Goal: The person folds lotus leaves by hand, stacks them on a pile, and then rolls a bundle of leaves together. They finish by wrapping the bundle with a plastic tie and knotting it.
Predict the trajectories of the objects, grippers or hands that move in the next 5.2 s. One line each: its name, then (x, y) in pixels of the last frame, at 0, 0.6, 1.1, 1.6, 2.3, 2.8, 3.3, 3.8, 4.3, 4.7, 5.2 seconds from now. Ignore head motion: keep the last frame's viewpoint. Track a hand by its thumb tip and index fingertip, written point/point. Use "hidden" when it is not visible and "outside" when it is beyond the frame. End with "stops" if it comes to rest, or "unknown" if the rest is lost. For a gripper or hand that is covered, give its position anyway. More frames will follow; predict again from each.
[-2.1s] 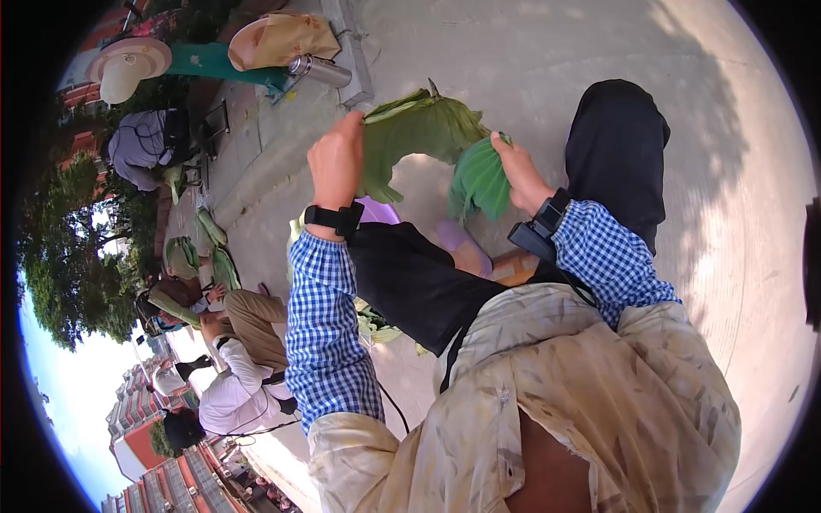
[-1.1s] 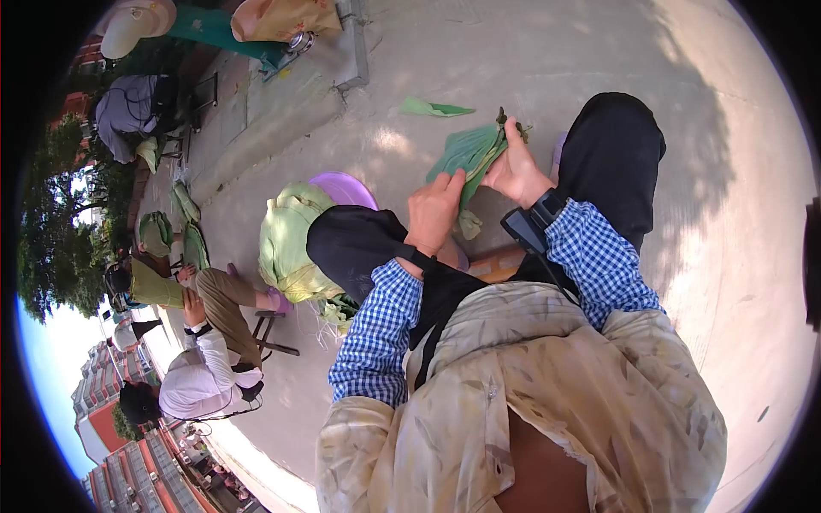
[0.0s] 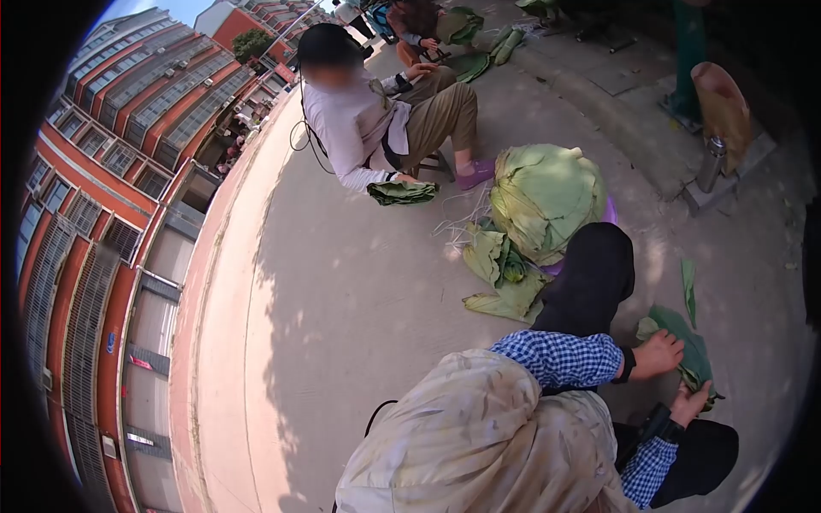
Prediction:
large folded lotus leaf: (684, 346) (694, 351) (708, 323) (722, 278) (704, 298) (702, 281) (722, 282) (714, 302) (708, 289) (711, 307) (733, 334)
left hand: (666, 361)/(671, 355) (685, 329)/(693, 328) (715, 270)/(723, 280) (741, 233)/(750, 247) (722, 216)/(734, 234) (709, 181)/(725, 197) (718, 187)/(731, 196) (725, 230)/(736, 241) (707, 210)/(713, 210) (707, 254)/(718, 258) (694, 262)/(703, 256)
right hand: (709, 381)/(703, 371) (703, 371)/(698, 370) (705, 376)/(697, 366) (689, 338)/(702, 328) (708, 354)/(709, 350) (711, 361)/(711, 361) (709, 339)/(702, 338) (702, 337)/(708, 336) (721, 351)/(726, 352) (686, 336)/(735, 338) (767, 346)/(773, 337)

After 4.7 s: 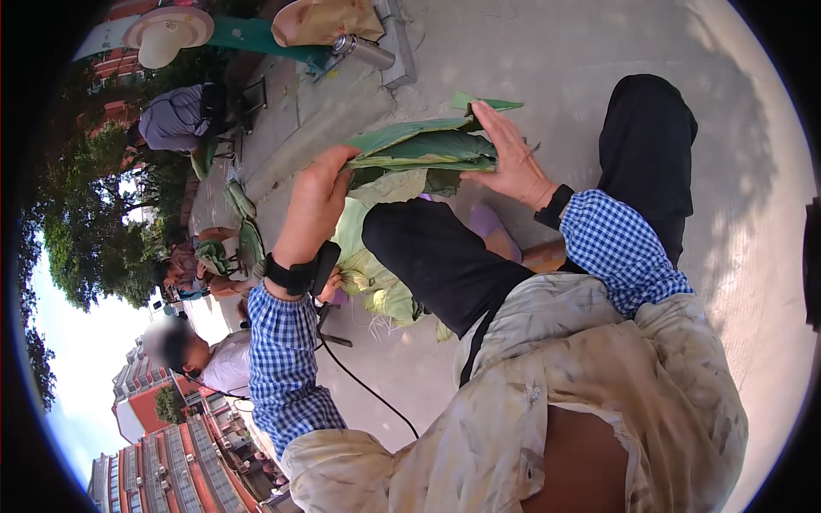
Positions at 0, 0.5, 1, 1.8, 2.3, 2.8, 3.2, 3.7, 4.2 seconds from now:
large folded lotus leaf: (421, 151) (443, 129) (416, 102) (392, 125) (403, 131) (429, 114) (399, 131) (429, 123) (440, 186)
left hand: (347, 170)/(355, 152) (364, 178)/(361, 164) (386, 174)/(379, 151) (373, 203)/(364, 207) (388, 199)/(381, 204) (392, 202)/(387, 201) (395, 220)/(384, 214) (417, 201)/(412, 192) (423, 226)/(413, 219)
right hand: (466, 173)/(475, 103) (461, 68)/(453, 54) (370, 70)/(372, 51) (377, 56)/(373, 39) (386, 54)/(383, 38) (389, 62)/(386, 47) (363, 81)/(351, 60) (372, 70)/(362, 51) (487, 136)/(443, 134)

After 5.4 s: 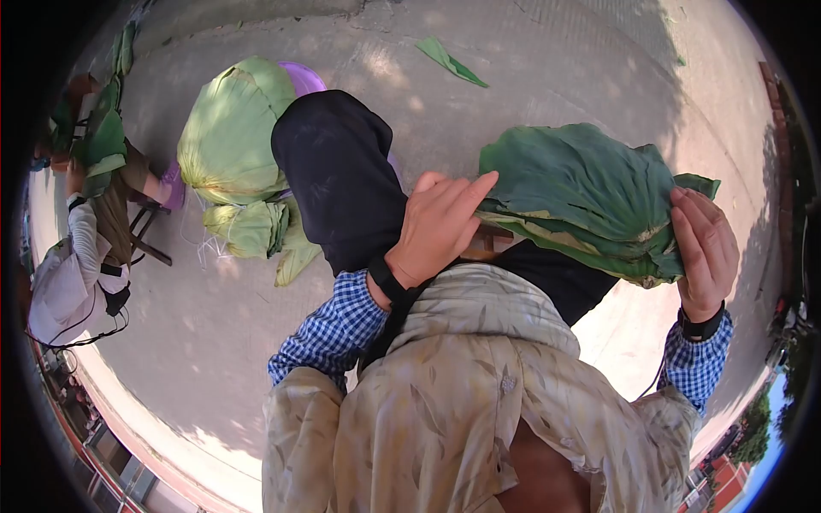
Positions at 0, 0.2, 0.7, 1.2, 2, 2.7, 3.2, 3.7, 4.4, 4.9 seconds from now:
large folded lotus leaf: (584, 199) (585, 192) (518, 108) (472, 59) (461, 32) (432, 53) (316, 41) (216, 125) (236, 145) (236, 145)
left hand: (470, 211)/(487, 191) (463, 206)/(482, 189) (415, 36)/(413, 29) unknown
right hand: (672, 226)/(678, 203) (675, 221)/(680, 200) (641, 133)/(635, 111) (581, 128)/(574, 104) (534, 151)/(539, 156) (589, 123)/(584, 121) (564, 135)/(562, 138) (558, 160)/(557, 165) (530, 164)/(530, 170) (531, 164)/(529, 172)

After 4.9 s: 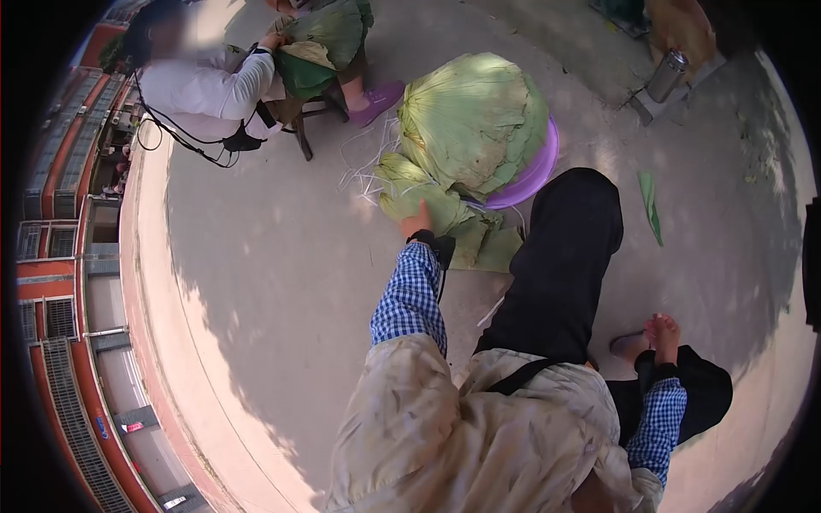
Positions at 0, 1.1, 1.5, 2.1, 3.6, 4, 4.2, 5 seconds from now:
rolled lotus leaf bundle: (421, 203) (435, 232) (740, 383) (738, 305) (744, 247) stops
white plastic tie: hidden hidden (763, 372) (748, 314) (745, 245) stops
left hand: (423, 200)/(412, 218) (415, 170)/(403, 181) (728, 347)/(735, 310) (705, 274)/(701, 256) (759, 220)/(753, 211) (761, 237)/(760, 214) (753, 236)/(755, 210) (753, 228)/(751, 204)
right hand: (660, 312)/(655, 316) (665, 306)/(657, 309) (732, 342)/(713, 293) (768, 304)/(757, 282) (762, 236)/(749, 226) (759, 238)/(747, 227) (757, 241)/(746, 229) (767, 240)/(751, 224)

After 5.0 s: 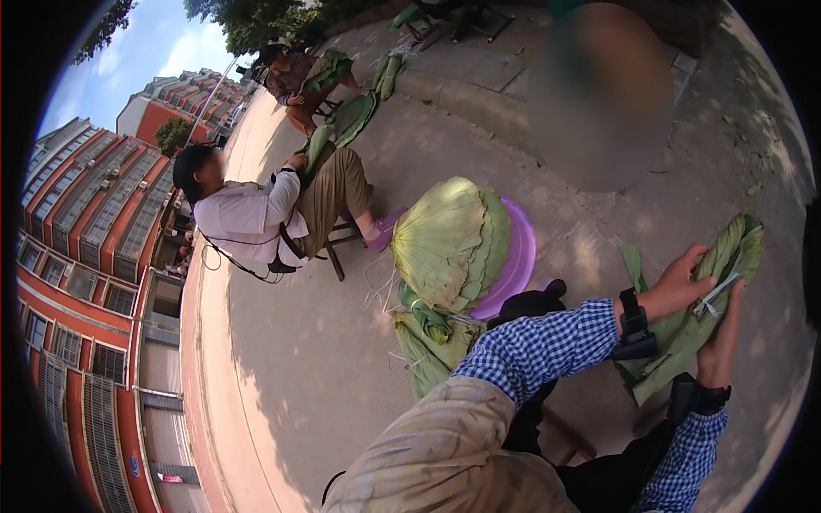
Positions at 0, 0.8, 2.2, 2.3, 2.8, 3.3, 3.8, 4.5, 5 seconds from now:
rolled lotus leaf bundle: (699, 308) (716, 301) (705, 303) (705, 302) (703, 299) (702, 300) (697, 303) (694, 315) (690, 318)
white plastic tie: (708, 301) (741, 311) (699, 301) (697, 302) (696, 304) (685, 276) (688, 267) (701, 275) (699, 287)
left hand: (712, 280)/(710, 248) (707, 282)/(705, 278) (705, 283)/(703, 276) (706, 287)/(703, 282) (700, 292)/(693, 291) (691, 249)/(688, 261) (680, 230)/(681, 242) (689, 290)/(691, 284) (685, 305)/(691, 300)
right hand: (739, 283)/(720, 270) (747, 286)/(727, 272) (735, 291)/(726, 284) (735, 291)/(725, 285) (728, 283)/(721, 275) (715, 292)/(720, 281) (710, 295)/(716, 281) (718, 292)/(716, 283) (710, 295)/(711, 284)

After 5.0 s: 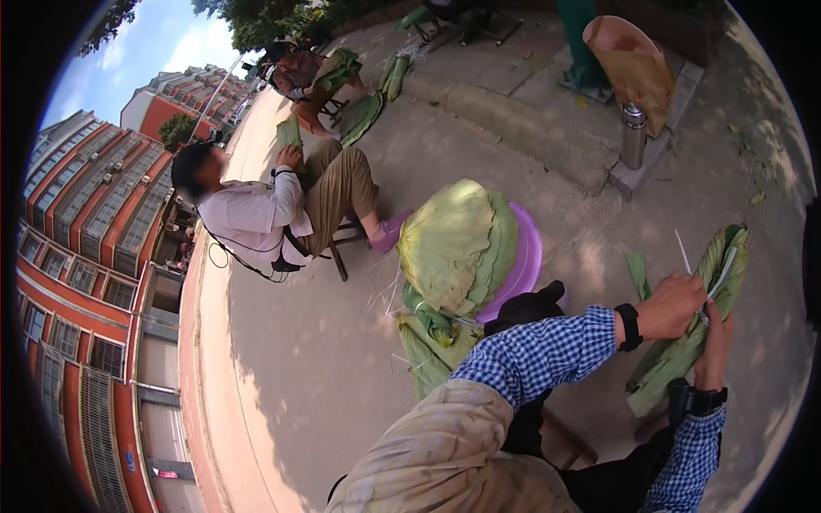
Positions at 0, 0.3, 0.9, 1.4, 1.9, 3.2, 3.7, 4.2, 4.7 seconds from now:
rolled lotus leaf bundle: (693, 323) (694, 327) (699, 321) (712, 332) (698, 327) (693, 315) (700, 296) (699, 311) (687, 331)
white plastic tie: (706, 292) (702, 290) (678, 258) (612, 242) (402, 197) (489, 198) (489, 198) hidden hidden
left hand: (689, 311)/(695, 305) (687, 295)/(690, 292) (666, 257)/(667, 258) (617, 197)/(620, 192) (387, 219)/(375, 212) (698, 284)/(701, 281) (701, 286)/(704, 279) (697, 298)/(701, 287) (673, 294)/(678, 286)
right hand: (712, 301)/(714, 291) (720, 296)/(713, 289) (739, 303)/(723, 288) (757, 317)/(750, 299) (742, 313)/(732, 299) (721, 319)/(718, 301) (712, 310)/(724, 309) (726, 324)/(738, 310) (714, 350)/(708, 342)

